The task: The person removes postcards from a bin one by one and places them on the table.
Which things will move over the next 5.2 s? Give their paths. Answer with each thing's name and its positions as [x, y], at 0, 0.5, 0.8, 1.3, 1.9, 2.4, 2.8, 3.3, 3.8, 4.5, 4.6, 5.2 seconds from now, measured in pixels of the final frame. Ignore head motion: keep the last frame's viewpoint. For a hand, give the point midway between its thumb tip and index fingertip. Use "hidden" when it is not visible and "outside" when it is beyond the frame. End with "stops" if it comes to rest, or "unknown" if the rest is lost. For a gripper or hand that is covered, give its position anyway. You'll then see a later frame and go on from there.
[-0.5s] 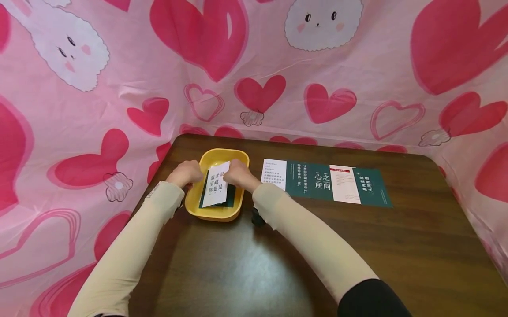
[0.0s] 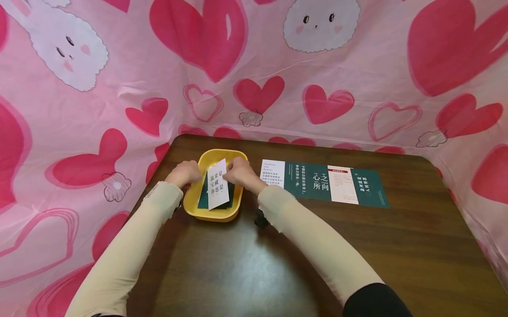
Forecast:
white postcard with large black characters: [217, 183] [225, 177] [230, 174] [242, 176] [258, 183] [263, 198] [264, 207] [269, 216] stops
right hand: [225, 178] [233, 171] [241, 168] [254, 170] [271, 179] [275, 193] [277, 202] [280, 213] [282, 220] stops

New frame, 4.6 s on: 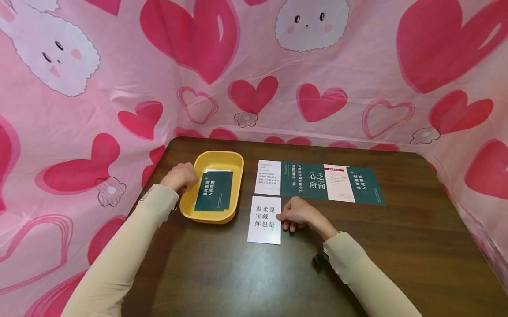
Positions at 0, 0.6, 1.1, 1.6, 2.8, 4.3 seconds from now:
right hand: [280, 223] [281, 223] [281, 222] [281, 222] [281, 221] [263, 175]

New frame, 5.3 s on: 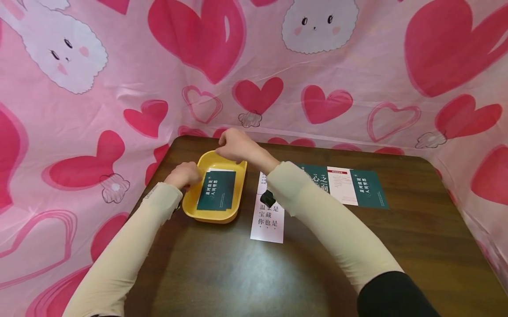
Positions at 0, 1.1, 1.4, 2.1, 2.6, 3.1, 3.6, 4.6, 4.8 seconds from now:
dark green postcard with two short text lines: [216, 189] [216, 189] [216, 189] [214, 190] [213, 190] [209, 187] [209, 186] [217, 179] [220, 177]
right hand: [216, 150] [210, 176] [211, 180] [210, 178] [215, 174] [213, 178] [216, 183] [226, 177] [231, 174]

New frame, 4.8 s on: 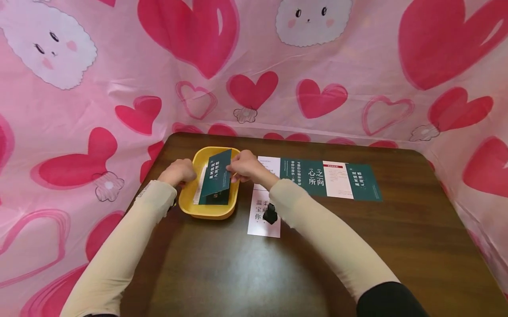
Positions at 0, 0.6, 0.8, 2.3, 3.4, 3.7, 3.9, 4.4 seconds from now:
dark green postcard with two short text lines: [216, 173] [234, 170] [241, 169] [275, 200] [285, 214] [287, 215] stops
right hand: [227, 170] [245, 168] [255, 167] [289, 202] [299, 216] [301, 219] stops

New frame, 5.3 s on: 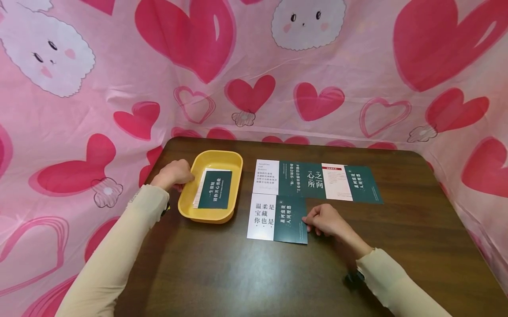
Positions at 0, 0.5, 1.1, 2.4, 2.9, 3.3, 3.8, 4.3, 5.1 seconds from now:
dark green postcard with two short text lines: [291, 219] [291, 219] [291, 219] [291, 219] [291, 218] [291, 218] [297, 204] stops
right hand: [306, 224] [307, 225] [308, 224] [307, 224] [307, 224] [308, 224] [303, 221] [286, 199] [231, 160]

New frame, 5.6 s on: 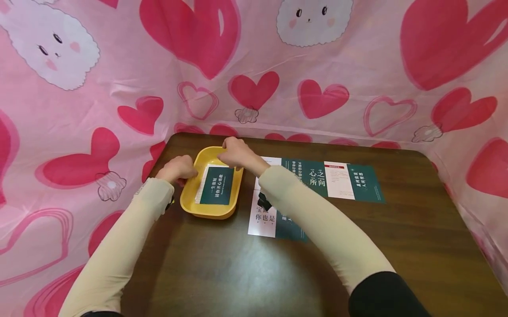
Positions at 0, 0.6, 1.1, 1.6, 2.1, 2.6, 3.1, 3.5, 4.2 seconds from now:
dark green postcard with uneven text lines: [217, 185] [217, 185] [216, 186] [209, 188] [207, 185] [208, 183] [210, 180] [217, 177] [236, 178]
right hand: [219, 154] [218, 167] [213, 167] [214, 170] [217, 177] [215, 180] [220, 175] [227, 172] [249, 173]

